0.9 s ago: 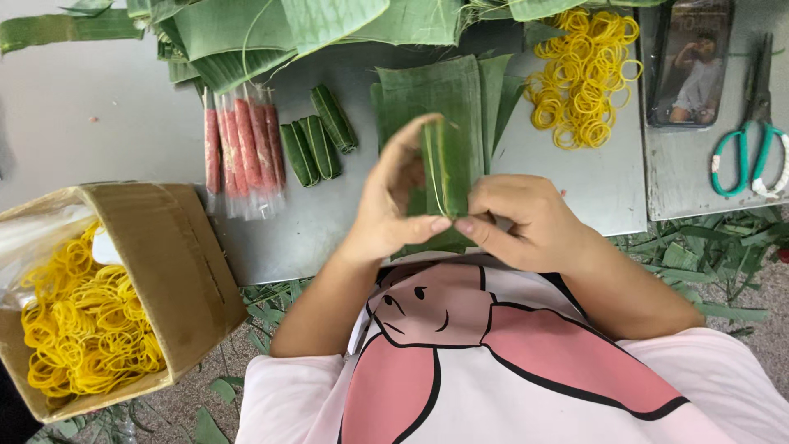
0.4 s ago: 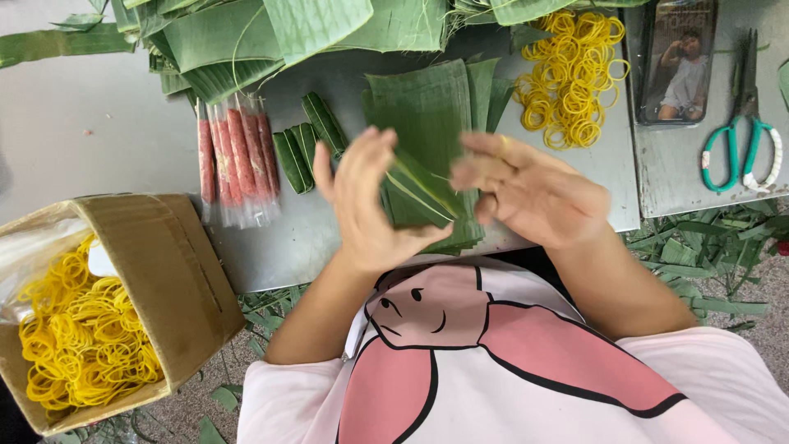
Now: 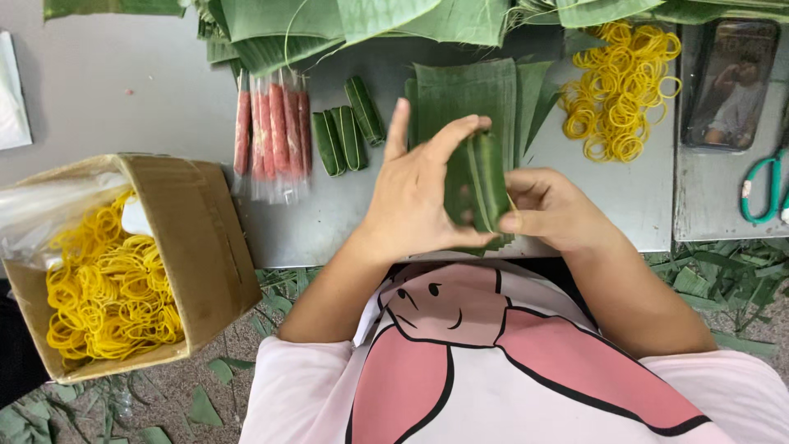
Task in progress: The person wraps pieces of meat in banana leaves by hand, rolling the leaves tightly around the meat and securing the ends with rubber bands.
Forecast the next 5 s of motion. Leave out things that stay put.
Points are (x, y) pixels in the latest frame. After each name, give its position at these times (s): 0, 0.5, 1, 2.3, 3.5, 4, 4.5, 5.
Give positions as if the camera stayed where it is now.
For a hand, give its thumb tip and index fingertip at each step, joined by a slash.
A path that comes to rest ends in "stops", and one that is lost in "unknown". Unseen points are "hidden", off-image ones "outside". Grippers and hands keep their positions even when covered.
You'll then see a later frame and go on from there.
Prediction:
banana leaf parcel with rubber band: (487, 183) (449, 236) (332, 147) (343, 142) stops
small banana leaf piece: (382, 15) (382, 15) (389, 32) (462, 195) (468, 132) (461, 160) (466, 156) (466, 156)
pink meat stick in plastic: (242, 132) (242, 132) (242, 132) (242, 132) hidden (205, 85) (465, 183) (472, 190)
left hand: (502, 233)/(470, 125) (439, 295)/(462, 178) (364, 176)/(316, 111) (428, 138)/(450, 137) (290, 125)/(281, 94) (222, 92)/(206, 76) (428, 178)/(444, 173) (452, 198)/(444, 192)
right hand: (499, 224)/(471, 187) (488, 193)/(464, 199) (422, 45)/(418, 63) (549, 124)/(541, 125) (509, 185)/(502, 163) (451, 227)/(448, 190) (511, 180)/(500, 198) (491, 193)/(503, 189)

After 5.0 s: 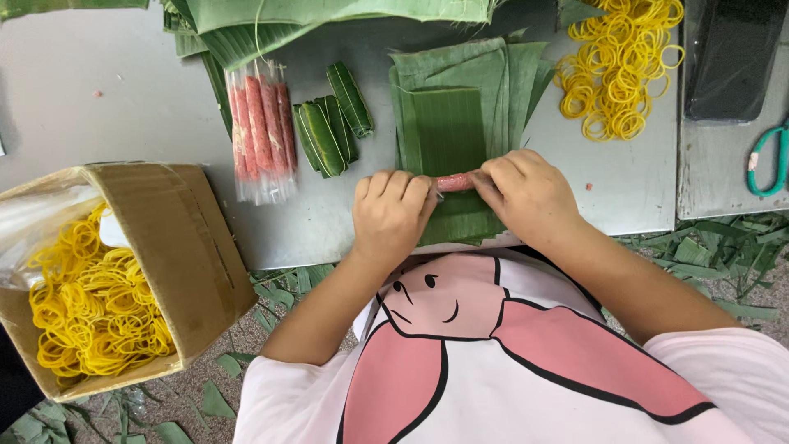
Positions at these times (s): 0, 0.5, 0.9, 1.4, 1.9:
small banana leaf piece: (448, 148) (442, 127) (444, 126) (442, 114) (445, 135)
large banana leaf sheet: (459, 74) (459, 74) (459, 74) (459, 74) (459, 173)
left hand: (434, 191)/(425, 186) (445, 175)/(444, 158) (449, 170)/(447, 153) (430, 137)/(431, 121) (404, 204)/(422, 178)
right hand: (474, 184)/(486, 179) (469, 181)/(467, 163) (471, 170)/(468, 151) (473, 145)/(456, 124) (472, 156)/(461, 129)

